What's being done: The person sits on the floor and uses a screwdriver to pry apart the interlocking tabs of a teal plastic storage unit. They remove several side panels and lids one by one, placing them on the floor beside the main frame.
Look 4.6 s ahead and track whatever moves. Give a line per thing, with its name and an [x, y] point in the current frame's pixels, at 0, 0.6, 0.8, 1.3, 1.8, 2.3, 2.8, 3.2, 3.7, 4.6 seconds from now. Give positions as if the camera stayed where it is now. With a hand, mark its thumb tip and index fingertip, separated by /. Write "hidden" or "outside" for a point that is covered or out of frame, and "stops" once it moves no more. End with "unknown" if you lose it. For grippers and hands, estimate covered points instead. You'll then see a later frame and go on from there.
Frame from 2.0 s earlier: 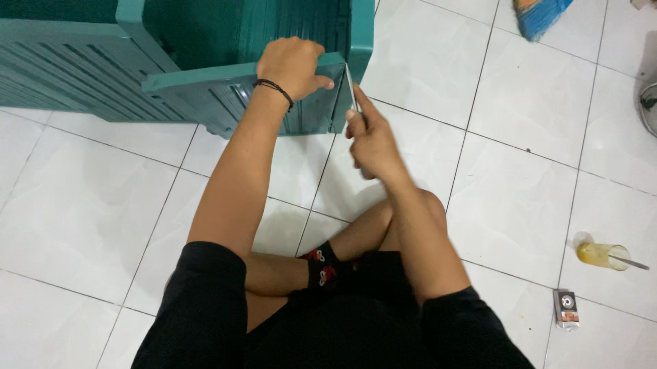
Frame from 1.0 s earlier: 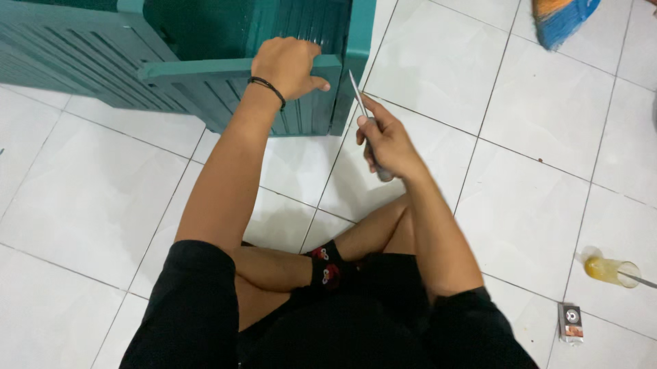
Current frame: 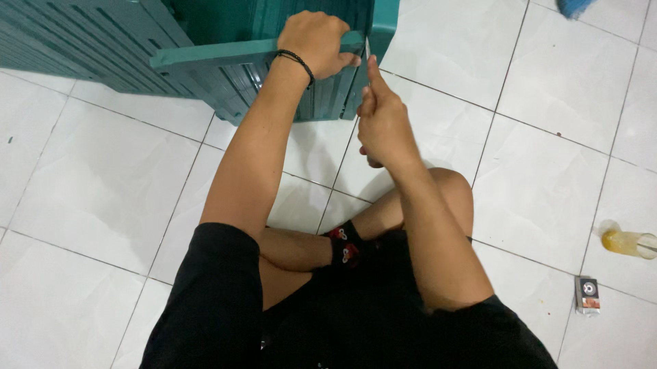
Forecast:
green-handled screwdriver: [372, 100] outside outside [345, 11] [327, 21] [333, 37] [326, 85] [336, 150] [310, 181] [290, 191]
small teal ribbed side panel: [259, 78] [252, 74] [249, 70] [244, 71] [245, 74] [233, 85] [195, 101] [163, 166] [103, 224] [77, 274]
left hand: [356, 64]/[335, 47] [355, 75]/[347, 43] [350, 82]/[347, 49] [352, 79]/[347, 49] [352, 75]/[342, 49] [331, 84]/[326, 47] [303, 106]/[293, 82] [231, 192]/[245, 186] [85, 286]/[70, 286] [121, 323]/[132, 316]
right hand: [366, 91]/[370, 57] outside [408, 4]/outside [377, 14]/[381, 14] [403, 7]/[401, 11] [401, 31]/[393, 25] [360, 79]/[362, 76] [342, 145]/[340, 147] [319, 174]/[319, 175] [306, 180]/[311, 181]

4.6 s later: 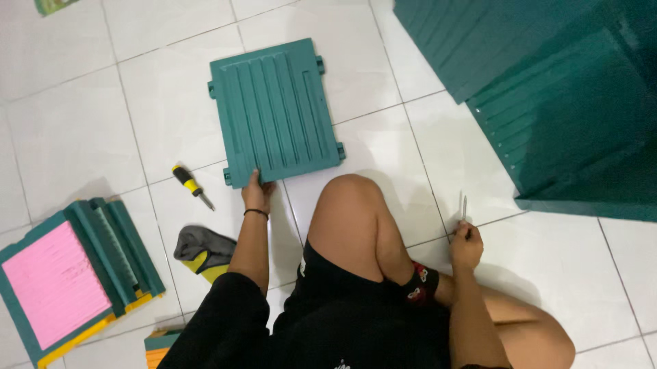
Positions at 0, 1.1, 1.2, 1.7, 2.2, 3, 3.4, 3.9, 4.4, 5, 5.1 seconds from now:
green-handled screwdriver: [464, 220] [467, 232] [474, 236] [516, 254] [516, 254] [516, 254] [516, 254] [516, 254] [486, 241] [499, 246] [542, 257]
teal plastic storage unit: [534, 82] [534, 82] [534, 82] [582, 27] [591, 20] [598, 31] [577, 28] [584, 35] [613, 70] outside outside
large teal plastic end panel: [606, 174] [606, 174] [606, 174] [642, 176] [637, 162] [569, 142] [554, 142] [578, 144] [642, 167] outside outside
left hand: [254, 167]/[256, 169] [436, 121]/[428, 110] [477, 112]/[480, 89] [557, 61]/[588, 32] [640, 205]/[651, 147] [492, 171]/[500, 137] [447, 167]/[451, 139] [449, 180]/[448, 159] [485, 194]/[483, 158] [504, 188]/[514, 129] [472, 132]/[469, 79]
right hand: [464, 221]/[461, 224] [450, 231]/[467, 226] [464, 227]/[483, 226] [603, 210]/outside [596, 200]/[631, 211] [499, 213]/[510, 203] [585, 191]/[599, 185] [559, 207]/[575, 201] [466, 235]/[483, 228] [485, 248]/[495, 247] [511, 257]/[520, 256]

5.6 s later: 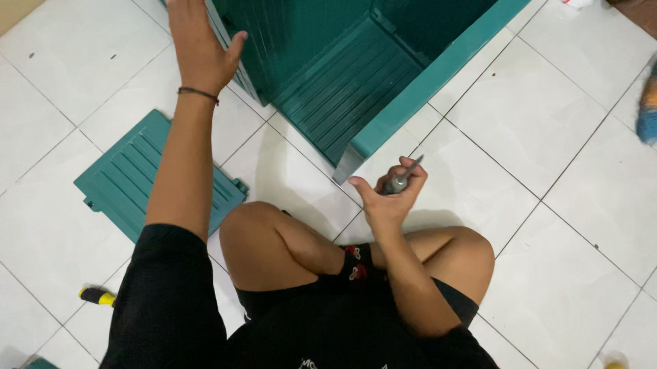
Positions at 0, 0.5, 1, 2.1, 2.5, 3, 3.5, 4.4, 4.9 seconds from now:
green-handled screwdriver: [400, 179] [419, 165] [544, 170] [496, 195] [455, 181] [457, 168] hidden hidden hidden
teal plastic storage unit: [313, 56] [314, 54] [339, 70] [385, 51] stops
large teal plastic end panel: [431, 87] [447, 84] [515, 104] [558, 98] stops
left hand: [241, 38]/outside [248, 38]/outside [344, 82]/[336, 41] [389, 111]/[385, 81] [418, 173]/[427, 156] [408, 167]/[414, 167] [409, 166]/[413, 167] [420, 165]/[424, 168] [419, 163]/[422, 167]
right hand: [353, 178]/[402, 163] [375, 154]/[428, 140] [495, 155]/[515, 156] [474, 192]/[480, 193] [437, 188]/[448, 184] [432, 185]/[450, 181] [461, 149]/[459, 155] [489, 143]/[487, 146] [479, 146]/[483, 148]

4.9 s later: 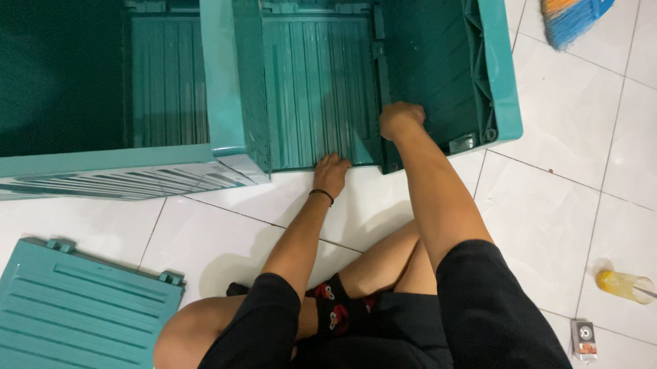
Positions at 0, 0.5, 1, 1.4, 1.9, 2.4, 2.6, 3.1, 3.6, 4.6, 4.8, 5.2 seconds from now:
green-handled screwdriver: hidden hidden hidden hidden hidden [360, 203] [364, 200] [382, 199] [349, 306] stops
teal plastic storage unit: [236, 92] [236, 92] [236, 92] [236, 92] [236, 92] [223, 91] [220, 85] [150, 108] [175, 256] outside outside [48, 300]
large teal plastic end panel: [447, 72] [447, 72] [447, 72] [447, 72] [447, 72] [427, 78] [420, 77] [364, 92] [437, 197] outside outside outside
left hand: [344, 167]/[349, 168] [343, 167]/[348, 167] [343, 166]/[350, 165] [345, 168]/[349, 169] [341, 171]/[345, 170] [335, 172]/[338, 170] [328, 177]/[331, 174] [287, 188]/[284, 183] [375, 211]/[331, 184] [310, 349]/[270, 320] [269, 364]/[224, 336] outside/[78, 363]
right hand: [392, 129]/[396, 127] [397, 122]/[397, 118] [397, 117]/[400, 117] [394, 126]/[396, 123] [360, 130]/[362, 133] [363, 211]/[364, 200] [361, 207]/[361, 195] [382, 182]/[381, 175] [383, 149]/[389, 127] [367, 237]/[370, 179] [338, 263]/[344, 202] [233, 307]/[228, 263]

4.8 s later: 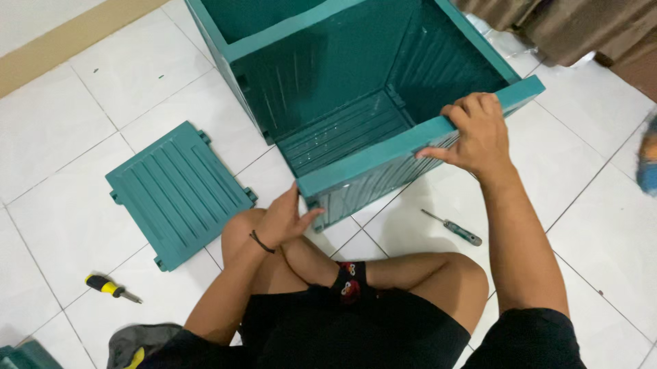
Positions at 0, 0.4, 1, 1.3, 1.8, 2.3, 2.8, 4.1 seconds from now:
small teal ribbed side panel: [180, 195] [180, 195] [180, 195] [149, 182] [139, 188] [145, 180] stops
teal plastic storage unit: [323, 82] [315, 47] [279, 55] [273, 55] [267, 57] [268, 66] [287, 79] [296, 93]
large teal plastic end panel: [406, 159] [321, 141] [261, 120] [252, 119] [224, 106] [194, 86] [230, 72] [294, 55]
left hand: [321, 212]/[308, 178] [245, 168]/[230, 137] [169, 159]/[126, 140] [163, 215]/[130, 208] [157, 227]/[129, 220] [233, 170]/[207, 146] [297, 128]/[283, 122] [272, 139]/[257, 140]
right hand: [416, 159]/[447, 117] [346, 137]/[369, 102] [357, 115]/[380, 86] [351, 124]/[376, 99] [313, 135]/[340, 111] [306, 145]/[293, 114] [295, 104]/[301, 106] [297, 166]/[323, 131]

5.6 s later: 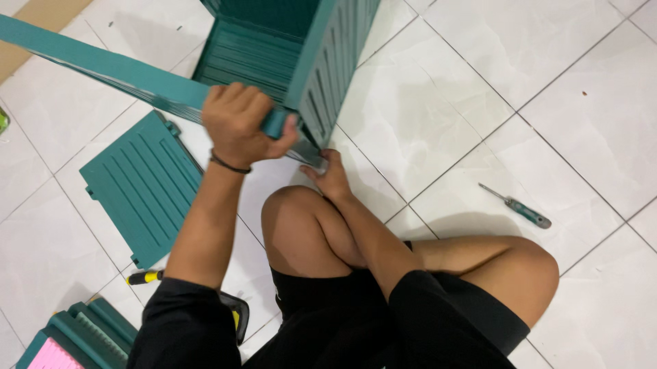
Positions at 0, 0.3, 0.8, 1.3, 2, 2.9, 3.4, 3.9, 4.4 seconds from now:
teal plastic storage unit: [287, 51] [288, 31] [290, 10] outside outside [381, 9] outside [328, 2] [305, 19]
large teal plastic end panel: [169, 92] [191, 101] [210, 107] [201, 120] [241, 114] [266, 111] [285, 117] [268, 131] [264, 152]
left hand: [290, 113]/[262, 117] [343, 97]/[317, 104] [360, 76]/[326, 88] [308, 46]/[275, 65] [339, 45]/outside [354, 19]/outside [357, 54]/outside unknown
right hand: [302, 168]/[323, 150] [326, 163]/[349, 149] [350, 150]/[365, 142] [372, 147]/[382, 138] [389, 151]/[390, 146] [406, 143]/[403, 138] [407, 142]/[405, 136] [415, 137]/[416, 129] [429, 135]/[434, 124]

